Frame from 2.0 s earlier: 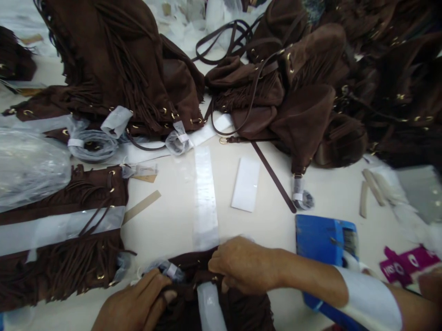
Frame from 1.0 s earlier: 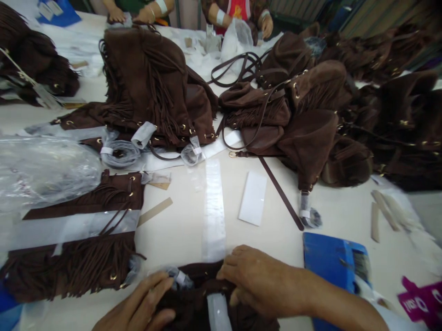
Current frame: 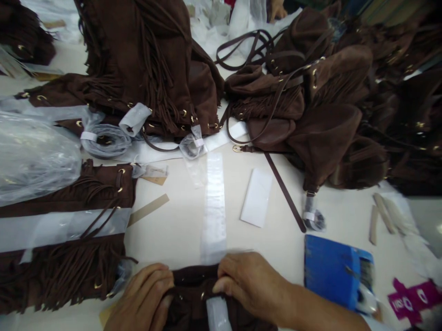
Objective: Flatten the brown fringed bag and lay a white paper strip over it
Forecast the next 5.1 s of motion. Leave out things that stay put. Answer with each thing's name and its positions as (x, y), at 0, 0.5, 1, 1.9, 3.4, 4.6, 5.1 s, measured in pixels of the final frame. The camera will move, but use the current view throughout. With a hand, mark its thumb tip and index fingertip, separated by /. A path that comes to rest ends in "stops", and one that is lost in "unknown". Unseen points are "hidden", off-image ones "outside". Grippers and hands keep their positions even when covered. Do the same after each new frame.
brown fringed bag: (204, 303) (211, 297) (214, 302) (206, 296) (208, 286) (205, 254) (205, 254)
folded white paper sheet: (256, 197) (256, 197) (256, 197) (256, 197) (256, 197) (256, 197) (273, 252)
right hand: (213, 287)/(221, 285) (234, 299)/(247, 278) (235, 289)/(243, 269) (249, 297)/(235, 284) outside/(243, 326) (306, 327)/(308, 303) unknown

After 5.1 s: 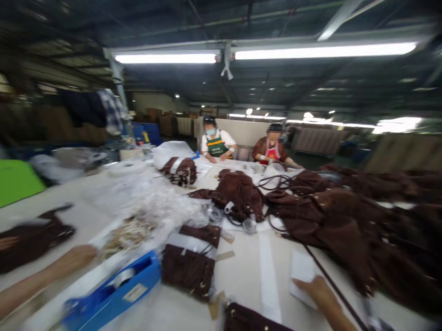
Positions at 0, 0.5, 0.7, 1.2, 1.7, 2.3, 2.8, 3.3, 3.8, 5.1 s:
brown fringed bag: (252, 322) outside outside outside outside outside outside outside outside outside
folded white paper sheet: (316, 306) outside outside outside outside outside outside outside outside outside

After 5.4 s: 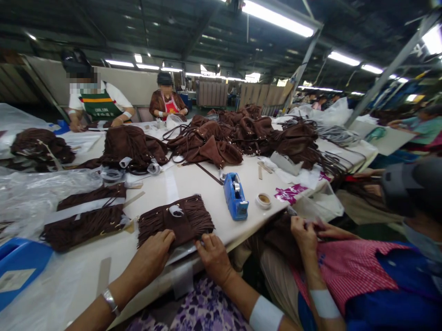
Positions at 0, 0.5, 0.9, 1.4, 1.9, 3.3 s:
folded white paper sheet: (182, 252) (193, 250) (192, 248) (196, 244) (187, 255) (189, 248)
left hand: (165, 253)/(176, 243) (180, 255)/(181, 244) (179, 256)/(180, 246) (179, 255)/(181, 236) (178, 256)/(185, 241) (170, 255)/(180, 241)
right hand: (200, 248)/(195, 242) (204, 243)/(204, 235) (204, 236)/(202, 236) (223, 246)/(218, 244) (194, 252)/(190, 240) (174, 284)/(170, 283)

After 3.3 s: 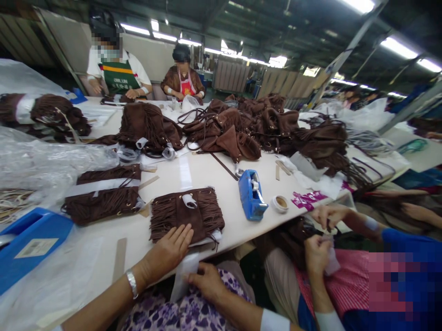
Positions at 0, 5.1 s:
right hand: (188, 275)/(184, 273) (186, 159)/(184, 158)

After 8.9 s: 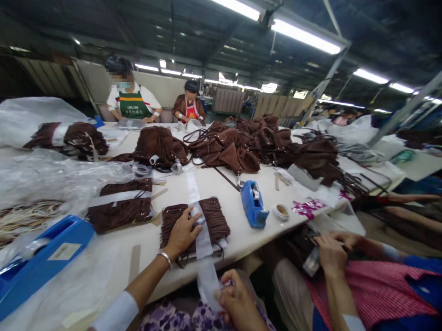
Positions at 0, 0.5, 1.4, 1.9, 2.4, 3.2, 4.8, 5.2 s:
long white paper strip: (204, 248) (203, 237) (203, 229) (199, 220) (199, 218) (199, 217) stops
left hand: (198, 225)/(200, 215) (199, 226)/(201, 215) (205, 236)/(203, 226) (206, 241)/(209, 235) (204, 239)/(207, 230) unknown
right hand: (215, 290)/(220, 285) (219, 314)/(215, 310) (290, 237)/(278, 234) (303, 229)/(301, 234) (300, 226)/(293, 224) (203, 216)/(201, 220) (186, 201)/(192, 203) (188, 199)/(195, 205)

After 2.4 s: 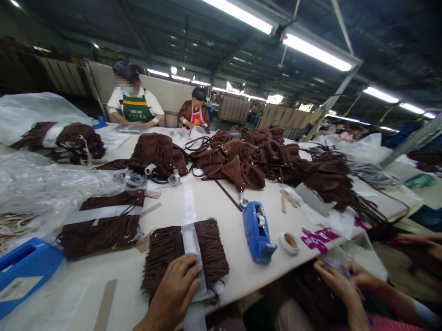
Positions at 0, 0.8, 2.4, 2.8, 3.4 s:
long white paper strip: (193, 252) (192, 255) (191, 241) stops
right hand: (321, 279)/(313, 277) (197, 256)/(195, 260) (181, 225)/(188, 226) (184, 221)/(191, 227) (188, 217)/(191, 222)

